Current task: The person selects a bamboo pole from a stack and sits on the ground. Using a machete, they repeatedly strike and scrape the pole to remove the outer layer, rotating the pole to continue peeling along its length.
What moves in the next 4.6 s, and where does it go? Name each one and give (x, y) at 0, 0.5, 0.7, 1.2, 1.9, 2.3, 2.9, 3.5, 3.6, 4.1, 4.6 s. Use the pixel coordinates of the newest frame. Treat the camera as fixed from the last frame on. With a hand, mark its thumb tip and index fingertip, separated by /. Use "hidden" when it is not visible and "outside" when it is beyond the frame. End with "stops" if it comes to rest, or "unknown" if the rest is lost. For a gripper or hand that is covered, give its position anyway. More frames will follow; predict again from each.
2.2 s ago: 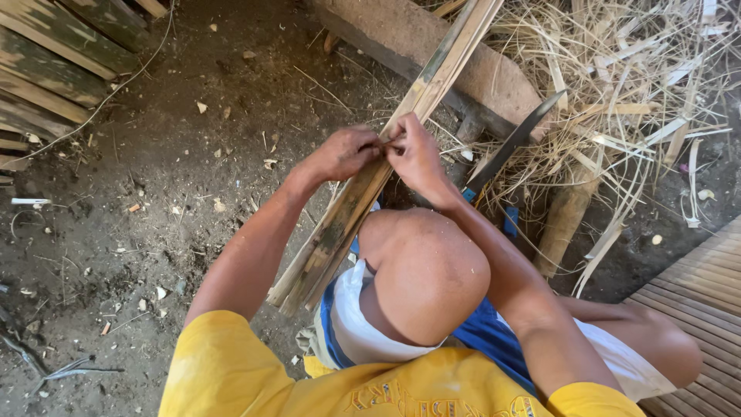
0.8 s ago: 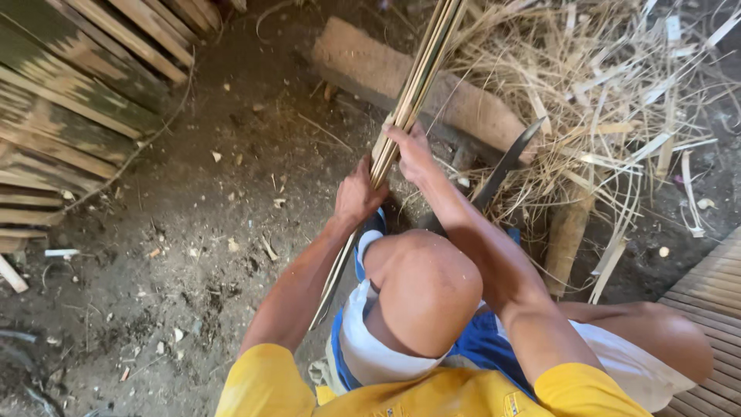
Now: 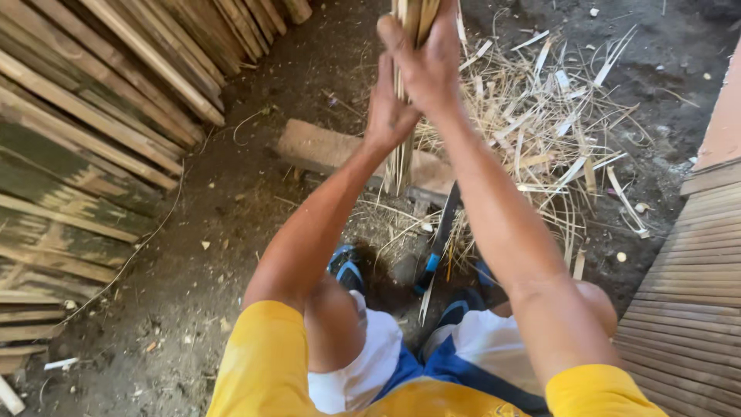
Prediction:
bundle of split bamboo strips: (410, 52) outside outside hidden hidden hidden hidden hidden hidden hidden hidden
left hand: (427, 90)/(403, 44) (444, 87)/(431, 42) (434, 51)/(415, 9) outside unknown
right hand: (389, 35)/(413, 1) (389, 24)/(416, 4) (416, 64)/(437, 40) outside outside outside outside outside outside outside outside

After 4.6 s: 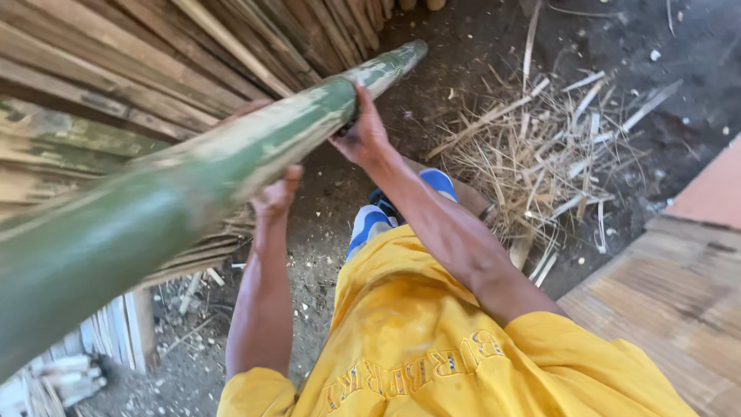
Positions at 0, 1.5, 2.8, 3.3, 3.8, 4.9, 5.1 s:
green and tan bamboo pole: (289, 130) (471, 197) (471, 187) (470, 193) stops
narrow dark machete with blue-banded handle: (459, 237) (459, 237) (459, 237) (462, 216) (512, 237) stops
broad machete with blue handle: hidden (497, 267) (497, 267) (497, 267) hidden (504, 282) (491, 276)
left hand: (295, 164)/(235, 116) (479, 287)/(471, 262) (457, 210)/(453, 191) (456, 230)/(448, 202) (465, 265)/(467, 257) (447, 248)/(452, 228) (469, 271)/(478, 256)
right hand: (361, 83)/(334, 94) (460, 199)/(448, 201) (475, 200)/(480, 195) (452, 231)/(453, 227) (485, 251)/(488, 250) (519, 283)/(523, 282) (513, 275)/(513, 268)

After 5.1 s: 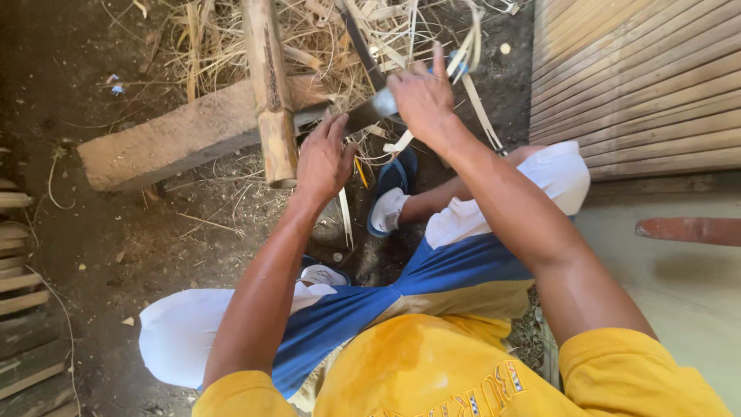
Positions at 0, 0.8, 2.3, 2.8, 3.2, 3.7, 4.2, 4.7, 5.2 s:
green and tan bamboo pole: (266, 70) (266, 70) (250, 62) (262, 83) (263, 85) (264, 93) (263, 92) (261, 91) (259, 98)
broad machete with blue handle: (373, 110) (272, 124) (242, 184) (236, 184) (239, 218) (241, 129) (242, 159) (262, 79) (230, 96)
left hand: (352, 146)/(341, 114) (266, 127)/(268, 123) (280, 207)/(272, 192) (292, 212)/(291, 202) (287, 215)/(286, 198) (284, 216)/(287, 201) (285, 208)/(286, 199) (280, 213)/(278, 199) (276, 221)/(265, 204)
right hand: (406, 91)/(397, 83) (365, 89)/(365, 48) (304, 168)/(305, 159) (310, 179)/(311, 164) (310, 176)/(310, 164) (313, 140)/(317, 129) (318, 135)/(320, 123) (323, 119)/(327, 104) (306, 130)/(314, 116)

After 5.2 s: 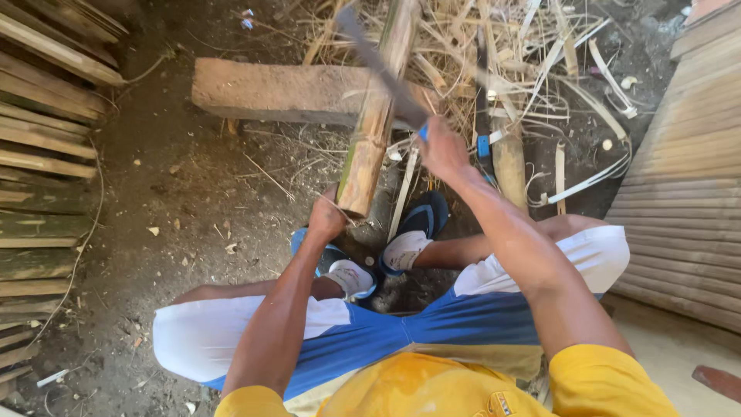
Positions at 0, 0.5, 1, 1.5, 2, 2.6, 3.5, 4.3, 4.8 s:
green and tan bamboo pole: (382, 93) (388, 104) (390, 105) (386, 111) (383, 108) (384, 112) (383, 115) (392, 119) (390, 115)
broad machete with blue handle: (394, 83) (346, 195) (393, 114) (357, 171) (357, 143) (450, 97) (382, 120) (397, 123) (354, 198)
left hand: (350, 205)/(348, 186) (360, 201)/(364, 191) (365, 208)/(364, 191) (357, 207)/(366, 194) (363, 201)/(366, 193) (356, 202)/(353, 183) (360, 206)/(360, 192) (360, 209)/(357, 187) (365, 211)/(357, 201)
right hand: (419, 139)/(431, 131) (403, 186)/(409, 173) (436, 152)/(442, 140) (415, 180)/(421, 167) (406, 180)/(412, 167) (452, 146)/(469, 138) (428, 162)/(433, 151) (432, 169)/(442, 159) (422, 176)/(426, 164)

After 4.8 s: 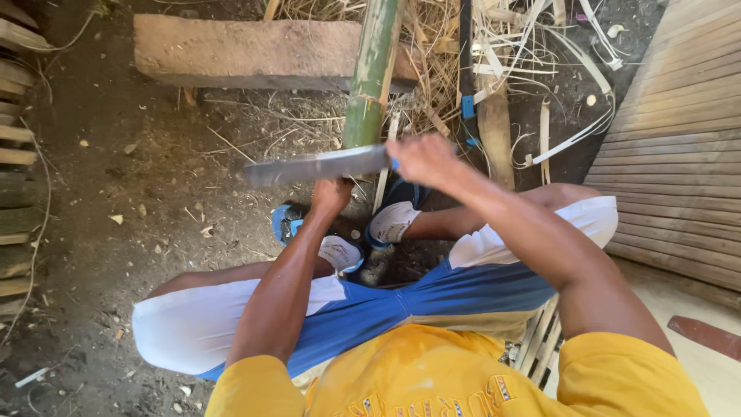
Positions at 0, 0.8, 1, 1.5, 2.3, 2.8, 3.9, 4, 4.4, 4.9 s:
broad machete with blue handle: (338, 163) (346, 130) (382, 66) (346, 141) (356, 100) (360, 91) (363, 73) (333, 148) (389, 70) (339, 118)
right hand: (409, 138)/(412, 124) (408, 139)/(411, 136) (423, 113)/(430, 100) (405, 149)/(405, 136) (407, 141)/(411, 130) (417, 127)/(421, 116) (409, 116)/(416, 105) (399, 145)/(401, 134) (430, 120)/(437, 108) (400, 143)/(403, 132)

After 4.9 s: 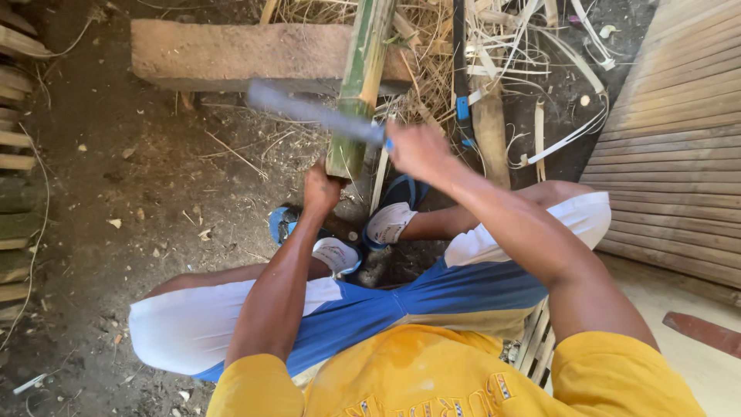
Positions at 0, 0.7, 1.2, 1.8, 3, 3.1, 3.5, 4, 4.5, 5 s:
green and tan bamboo pole: (362, 72) (375, 76) (388, 76) (382, 74) (377, 66) (377, 64) (373, 66) (365, 74) (378, 70) (372, 75)
broad machete with blue handle: (336, 119) (355, 93) (359, 101) (404, 65) (423, 40) (409, 53) (350, 97) (393, 76) (350, 108) (385, 71)
left hand: (346, 175)/(337, 159) (346, 174)/(338, 160) (345, 174)/(347, 155) (357, 178)/(351, 170) (347, 175)/(355, 165) (346, 173)/(354, 162) (343, 178)/(352, 162) (335, 170)/(343, 159) (337, 162)/(337, 148) (344, 169)/(340, 159)
right hand: (397, 144)/(400, 133) (403, 132)/(408, 122) (412, 141)/(417, 131) (435, 108)/(445, 98) (446, 97)/(454, 83) (440, 113)/(445, 101) (405, 141)/(410, 128) (425, 124)/(440, 111) (403, 150)/(411, 139) (420, 119)/(428, 102)

